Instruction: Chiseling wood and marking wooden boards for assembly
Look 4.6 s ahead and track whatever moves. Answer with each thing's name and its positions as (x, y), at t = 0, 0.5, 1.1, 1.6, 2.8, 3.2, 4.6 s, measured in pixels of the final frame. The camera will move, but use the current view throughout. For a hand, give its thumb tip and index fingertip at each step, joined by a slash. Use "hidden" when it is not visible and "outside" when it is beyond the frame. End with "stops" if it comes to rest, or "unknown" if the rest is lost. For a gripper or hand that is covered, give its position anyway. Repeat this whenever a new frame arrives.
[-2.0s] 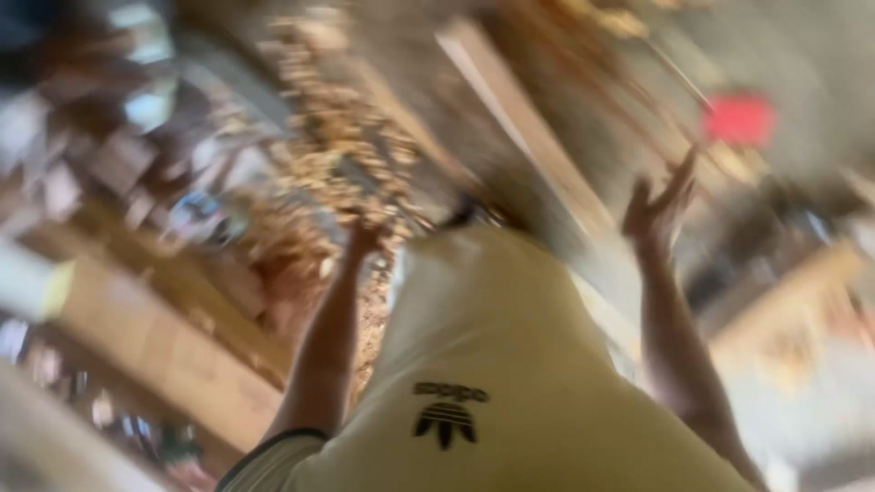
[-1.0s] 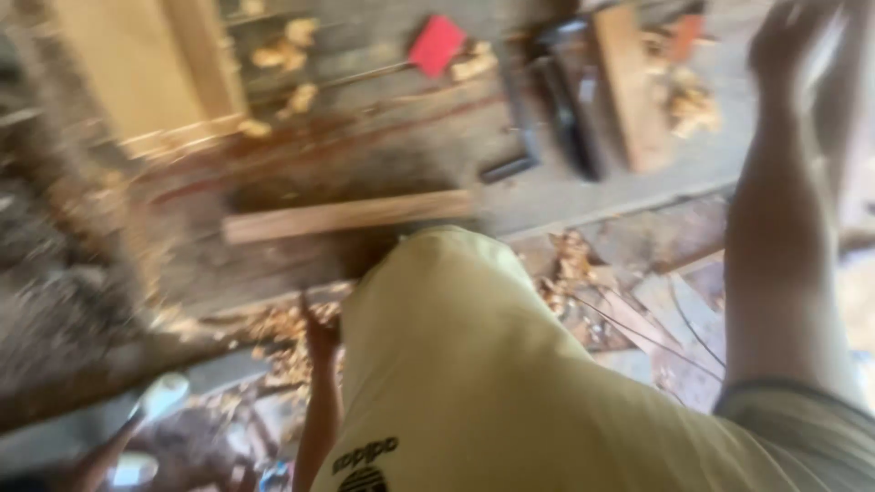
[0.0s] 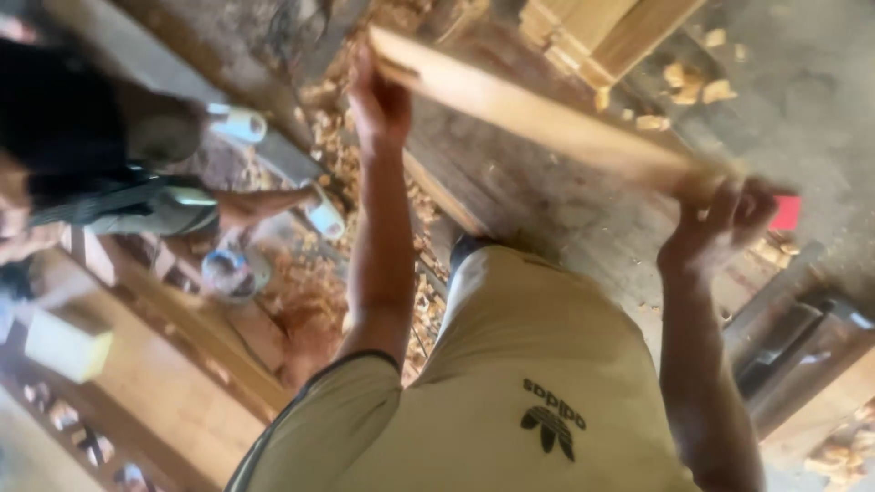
pale wooden rail with mortise: (547, 120) (559, 152) (557, 236) (560, 239) (564, 245) (556, 238) (562, 230)
dark-handled chisel: (775, 342) (775, 342) (775, 342) (775, 342) (798, 324) outside hidden
left hand: (366, 46)/(375, 30) (397, 69)/(413, 59) (481, 156)/(476, 151) (516, 231)/(542, 204) (560, 260)/(580, 236) (533, 239)/(547, 204) (560, 240)/(555, 206)
right hand: (697, 186)/(725, 179) (710, 222)/(709, 198) (657, 302)/(632, 308) (680, 342)/(668, 345) (764, 330)/(778, 332) outside outside

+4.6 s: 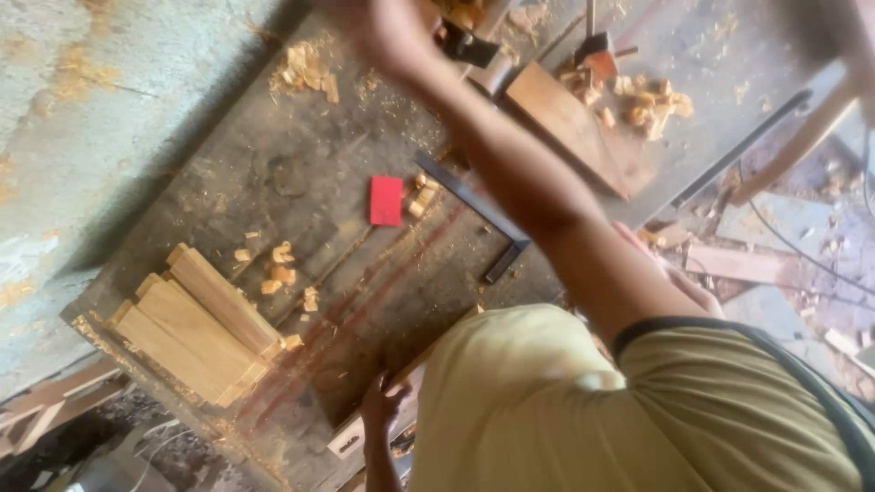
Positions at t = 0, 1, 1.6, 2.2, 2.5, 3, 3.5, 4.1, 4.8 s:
pale wooden rail with mortise: (403, 383) (409, 376) (412, 381) (405, 413) (416, 376) (418, 375) (429, 365) (434, 361) (429, 375)
red plastic card: (386, 200) (386, 200) (386, 200) (379, 204) (604, 195) (850, 231) hidden hidden hidden
metal try square: (481, 208) (481, 208) (481, 208) (481, 208) (481, 208) (481, 208) (481, 208) (481, 208) (511, 209)
claw hammer: (542, 186) (542, 186) (542, 186) (542, 186) (542, 186) (542, 186) (521, 164) (530, 207) (530, 207)
light blue pen: (537, 148) (537, 148) (537, 148) (537, 148) (537, 148) (537, 148) (537, 148) (531, 139) (521, 203)
left hand: (412, 386)/(386, 372) (402, 379)/(382, 372) (401, 404)/(383, 384) (400, 401)/(380, 385) (373, 408)/(357, 400) (382, 419)/(357, 407) (389, 423)/(363, 412) (397, 427)/(358, 409) (398, 435)/(362, 414)
right hand: outside/(278, 26) (386, 173)/(362, 158) (513, 241)/(513, 228) (390, 215)/(409, 201) (588, 222)/(595, 218) (782, 264)/(789, 263) (561, 222)/(578, 200) (547, 161)/(547, 161) (524, 237)/(525, 232)

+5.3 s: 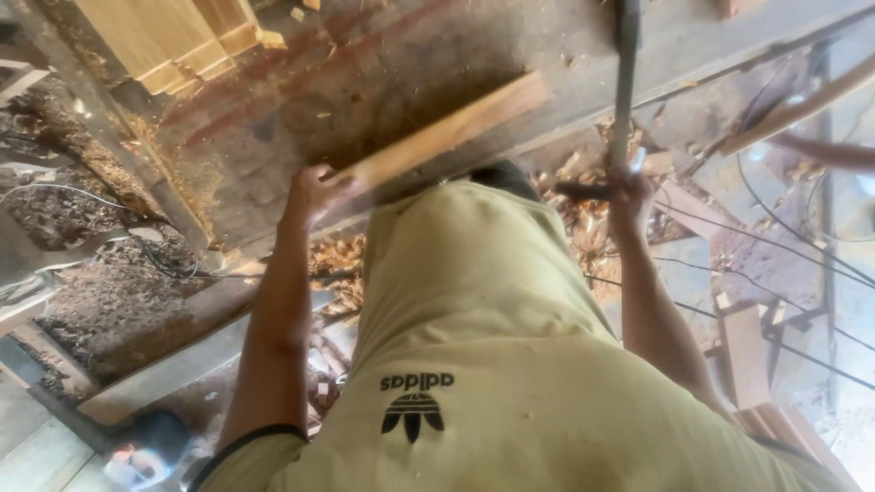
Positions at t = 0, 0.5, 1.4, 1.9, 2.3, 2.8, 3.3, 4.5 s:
pale wooden rail with mortise: (431, 139) (433, 105) (433, 105) (356, 130) (384, 170) (281, 148) (392, 133) (414, 117)
metal try square: (622, 109) (374, 47) (367, 130) (607, 66) (562, 149) (621, 148) (615, 90) (572, 6)
light blue pen: (637, 161) (512, 77) (505, 113) (625, 149) (567, 246) (590, 260) (604, 167) outside
left hand: (354, 190)/(333, 179) (425, 56)/(441, 71) (407, 119)/(429, 123) (362, 132)/(353, 96) (397, 168)/(394, 137) (302, 175)/(276, 147) (371, 152)/(347, 117) (494, 144)/(454, 127)
right hand: (610, 178)/(609, 182) (497, 83)/(495, 79) (501, 119)/(489, 114) (598, 153)/(583, 156) (548, 229)/(539, 234) (570, 237)/(558, 240) (590, 166)/(574, 169) outside

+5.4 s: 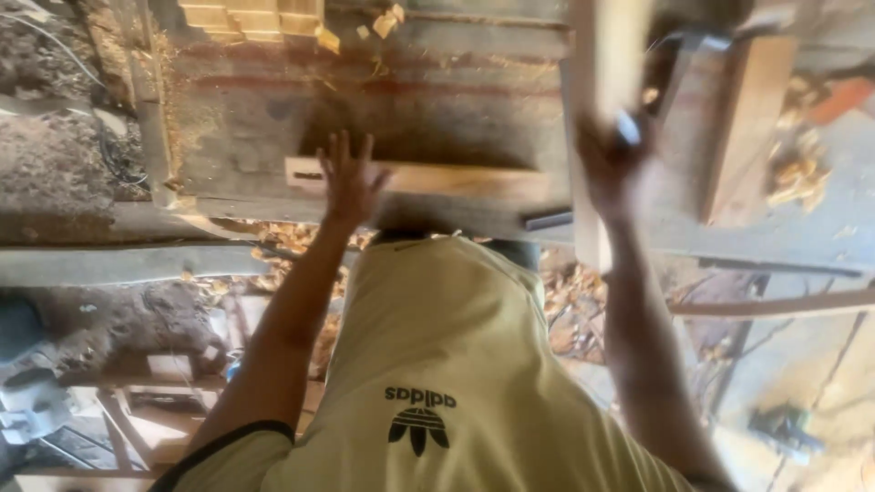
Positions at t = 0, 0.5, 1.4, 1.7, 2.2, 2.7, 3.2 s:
pale wooden rail with mortise: (417, 178) (402, 191) (424, 188) (415, 181) stops
light blue pen: (628, 128) (600, 149) (569, 173) (550, 181) (445, 203) (427, 225) hidden
left hand: (393, 174)/(368, 137) (331, 180)/(294, 140) (297, 151)/(292, 163) (294, 145)/(294, 159) (305, 171)/(285, 160) (297, 169)/(280, 163) (291, 164)/(278, 173)

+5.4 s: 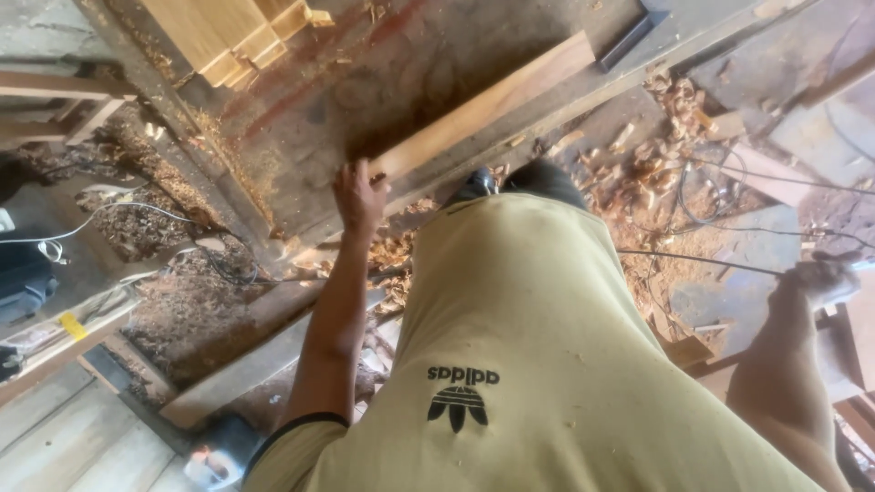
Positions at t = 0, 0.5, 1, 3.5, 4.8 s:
light blue pen: (861, 265) (848, 270) (695, 258) hidden (443, 143)
left hand: (386, 179)/(366, 162) (391, 180)/(377, 153) (411, 192)/(371, 158) (406, 229)/(400, 220) (400, 26)/(376, 14)
right hand: (835, 250)/(848, 254) (805, 269)/(784, 256) (677, 252)/(663, 242) (794, 433)/(807, 433) (434, 191)/(446, 120)

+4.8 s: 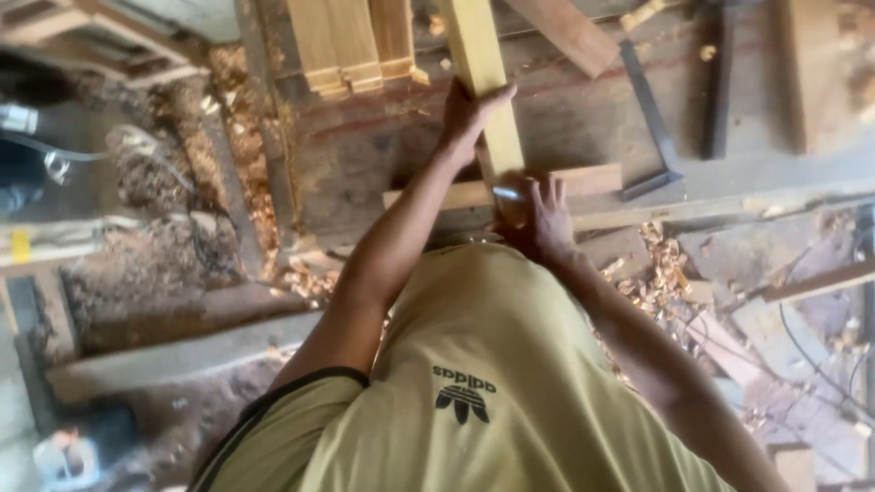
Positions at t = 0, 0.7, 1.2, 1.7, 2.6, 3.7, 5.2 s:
light blue pen: (507, 194) (607, 126) (592, 120) (597, 98) (626, 161) (605, 158) (606, 152)
yellow wooden rail with mortise: (488, 96) (485, 160) (479, 158) (471, 153) (481, 166) stops
left hand: (520, 91)/(497, 79) (497, 163)/(490, 132) (466, 156)/(464, 162) (366, 151)/(370, 178) (391, 202)/(390, 198) (382, 197)/(382, 207) (400, 203)/(386, 193)
right hand: (484, 230)/(517, 177) (599, 132)/(607, 153) (573, 125)/(591, 147) (576, 125)/(588, 129) (600, 156)/(625, 149) (595, 155)/(594, 157) (582, 152)/(603, 144)

